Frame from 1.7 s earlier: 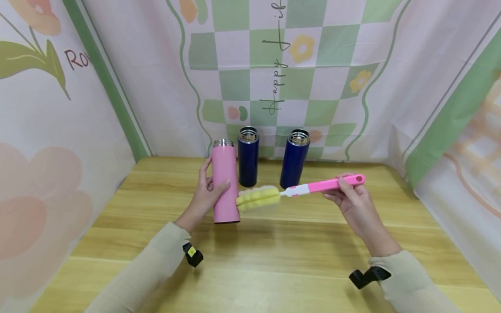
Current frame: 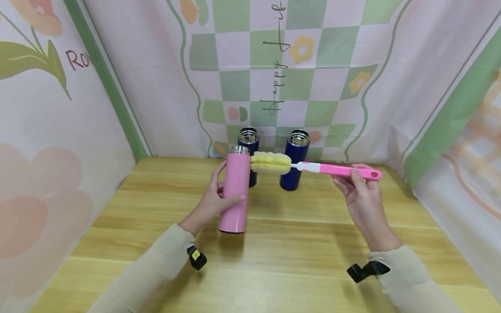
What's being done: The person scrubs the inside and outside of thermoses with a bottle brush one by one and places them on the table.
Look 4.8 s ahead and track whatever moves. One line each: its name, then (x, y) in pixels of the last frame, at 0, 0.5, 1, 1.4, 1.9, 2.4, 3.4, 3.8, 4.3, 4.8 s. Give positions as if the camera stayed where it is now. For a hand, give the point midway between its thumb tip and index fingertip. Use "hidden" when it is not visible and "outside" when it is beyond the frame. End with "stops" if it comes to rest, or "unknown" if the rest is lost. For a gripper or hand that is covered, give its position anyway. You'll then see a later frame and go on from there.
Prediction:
pink bottle brush with yellow sponge: (315, 168) (314, 166) (312, 170) (308, 184) (306, 202) (304, 204) (309, 186) (315, 176) (319, 164) (316, 165)
left hand: (245, 177) (243, 177) (241, 175) (237, 172) (235, 170) (232, 170) (242, 175) (245, 176) (244, 174) (238, 170)
right hand: (363, 168) (363, 168) (360, 171) (356, 181) (353, 191) (349, 191) (357, 178) (365, 171) (369, 165) (365, 167)

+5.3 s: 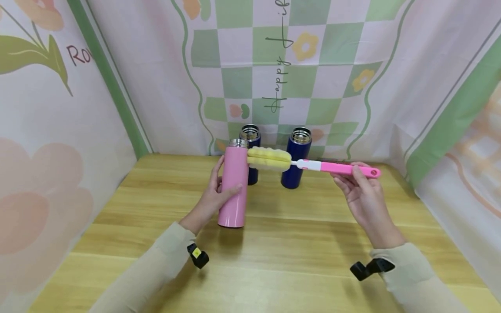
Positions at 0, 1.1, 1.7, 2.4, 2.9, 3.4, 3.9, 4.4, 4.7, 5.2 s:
pink thermos: (234, 185) (226, 178) (226, 178) (231, 183) (235, 186) (235, 188) (235, 186) (236, 184) (231, 181) (227, 176)
pink bottle brush with yellow sponge: (314, 165) (302, 196) (303, 196) (307, 184) (314, 171) (315, 167) (318, 161) (314, 166) (308, 178) (305, 189)
left hand: (241, 169) (228, 161) (226, 161) (238, 169) (241, 170) (244, 173) (243, 171) (242, 169) (236, 167) (230, 163)
right hand: (363, 167) (349, 184) (350, 184) (354, 174) (364, 167) (366, 164) (368, 163) (364, 166) (355, 173) (351, 180)

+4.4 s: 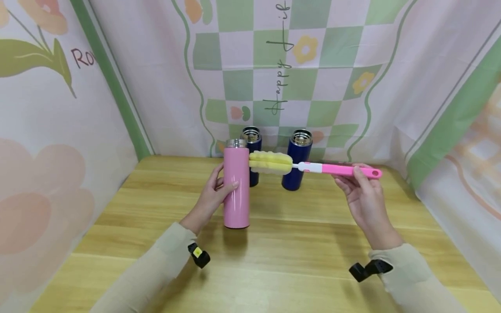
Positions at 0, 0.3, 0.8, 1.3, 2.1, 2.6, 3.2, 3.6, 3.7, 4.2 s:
pink thermos: (236, 185) (232, 182) (228, 177) (225, 176) (226, 175) (226, 177) (227, 176) (225, 175) (225, 175) (229, 175)
pink bottle brush with yellow sponge: (315, 168) (308, 179) (306, 190) (306, 202) (283, 205) (290, 204) (296, 204) (293, 204) (292, 204) (281, 208)
left hand: (243, 171) (237, 168) (231, 164) stops
right hand: (364, 168) (356, 175) (351, 182) (351, 187) (326, 190) (331, 190) (339, 190) (338, 190) (336, 190) (323, 193)

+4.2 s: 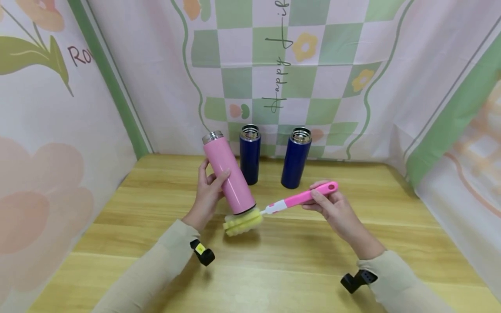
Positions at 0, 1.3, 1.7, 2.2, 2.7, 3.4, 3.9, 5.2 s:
pink thermos: (229, 174) (224, 170) (215, 164) (207, 157) (202, 156) stops
pink bottle brush with yellow sponge: (280, 206) (297, 205) (300, 206) (302, 207) (303, 207) (302, 206) (306, 206) (328, 197)
left hand: (229, 162) (231, 162) (225, 159) (217, 153) (211, 151) (212, 150) (206, 151) (256, 150)
right hand: (322, 191) (339, 193) (342, 195) (345, 195) (345, 195) (344, 195) (347, 194) (372, 187)

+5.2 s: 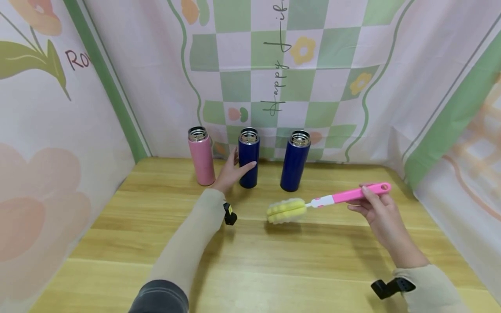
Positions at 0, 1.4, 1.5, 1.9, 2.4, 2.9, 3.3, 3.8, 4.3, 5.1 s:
dark blue thermos: (249, 158) (239, 170) (238, 174) (243, 178) (244, 187) (245, 190) (247, 194) (250, 195) (253, 194) (263, 196)
pink bottle brush with yellow sponge: (327, 200) (336, 189) (338, 187) (341, 184) (340, 183) (331, 185) (324, 188) (313, 190) (303, 191) (293, 192)
left hand: (255, 153) (251, 167) (250, 171) (250, 181) (251, 190) (253, 192) (255, 195) (257, 196) (260, 196) (270, 198)
right hand: (372, 190) (386, 182) (389, 181) (394, 180) (394, 179) (384, 182) (375, 182) (363, 185) (350, 187) (319, 189)

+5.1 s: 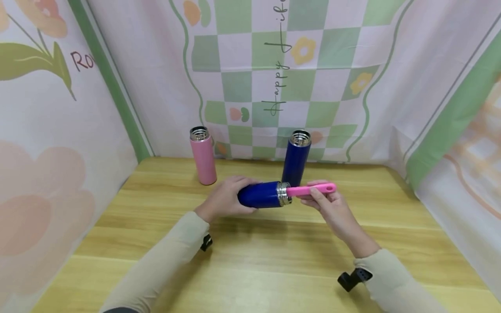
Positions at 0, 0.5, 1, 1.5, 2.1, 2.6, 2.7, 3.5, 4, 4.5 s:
dark blue thermos: (264, 195) (261, 193) (255, 192) (253, 192) (248, 192) (247, 192) (247, 192) (250, 193) (251, 193) (256, 194)
pink bottle brush with yellow sponge: (293, 191) (290, 191) (292, 190) (295, 188) (300, 186) (305, 186) (305, 186) (303, 188) (297, 188) (285, 191)
left hand: (270, 197) (268, 195) (263, 194) (259, 194) (255, 193) (254, 193) (254, 194) (257, 195) (258, 194) (263, 196)
right hand: (319, 188) (323, 186) (339, 185) (342, 181) (349, 177) (355, 178) (355, 178) (350, 181) (343, 181) (323, 184)

